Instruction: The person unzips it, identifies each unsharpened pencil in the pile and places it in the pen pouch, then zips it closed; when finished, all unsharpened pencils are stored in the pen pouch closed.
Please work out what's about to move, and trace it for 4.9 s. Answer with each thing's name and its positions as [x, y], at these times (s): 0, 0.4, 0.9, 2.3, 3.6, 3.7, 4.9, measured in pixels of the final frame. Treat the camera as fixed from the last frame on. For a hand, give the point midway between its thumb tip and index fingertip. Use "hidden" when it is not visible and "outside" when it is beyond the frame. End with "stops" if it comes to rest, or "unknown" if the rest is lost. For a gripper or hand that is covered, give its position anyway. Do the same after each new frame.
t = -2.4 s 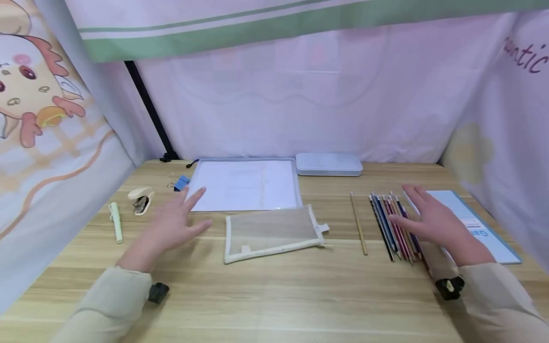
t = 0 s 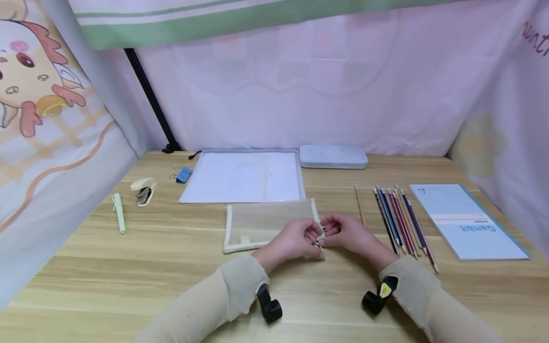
translucent mesh zip pen pouch: [270, 224] [269, 225] [269, 221] [279, 220] [273, 219] [273, 218] [278, 216]
left hand: [318, 245] [311, 241] [305, 237] [262, 226] [260, 221] [259, 218] [267, 214]
right hand: [316, 233] [316, 232] [314, 234] [319, 229] [391, 210] [400, 213] unknown

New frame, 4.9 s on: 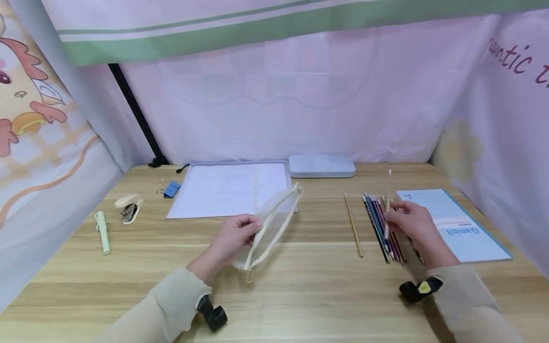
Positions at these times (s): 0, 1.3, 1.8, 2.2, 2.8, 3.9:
translucent mesh zip pen pouch: [269, 227] [277, 226] [276, 225] [278, 226] [284, 228] [278, 225]
pale wooden unsharpened pencil: hidden [392, 227] [390, 227] [385, 213] [295, 216] hidden
left hand: [259, 226] [268, 222] [267, 220] [269, 219] [277, 219] [265, 217]

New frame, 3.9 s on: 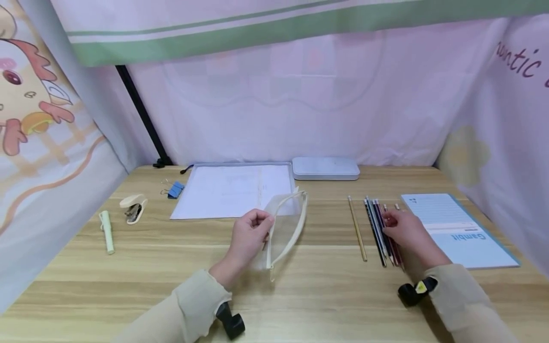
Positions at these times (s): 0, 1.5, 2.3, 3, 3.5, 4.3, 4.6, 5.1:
pink striped unsharpened pencil: [387, 232] [383, 216] [294, 219] hidden hidden hidden hidden hidden
black and silver unsharpened pencil: [378, 229] [378, 229] [378, 229] [378, 229] [378, 229] [311, 222] [299, 227] [296, 222]
left hand: [269, 219] [268, 220] [278, 220] stops
right hand: [377, 222] [372, 210] [302, 226] [364, 227] [373, 230] [309, 218] [293, 228] [346, 214]

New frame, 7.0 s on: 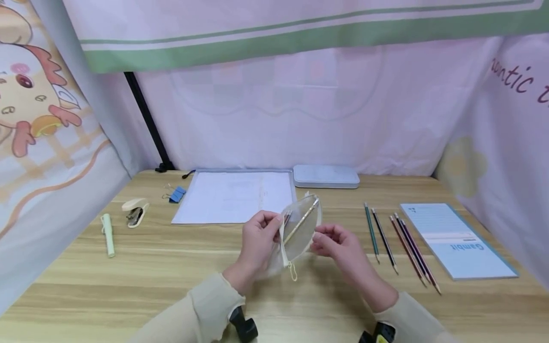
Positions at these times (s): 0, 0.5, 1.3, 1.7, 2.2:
translucent mesh zip pen pouch: [296, 233] [298, 228] [306, 219] [305, 216] [300, 231]
left hand: [278, 218] [284, 215] [293, 248] [288, 243] [258, 233]
right hand: [308, 234] [286, 261] [290, 237] [309, 222] [344, 219]

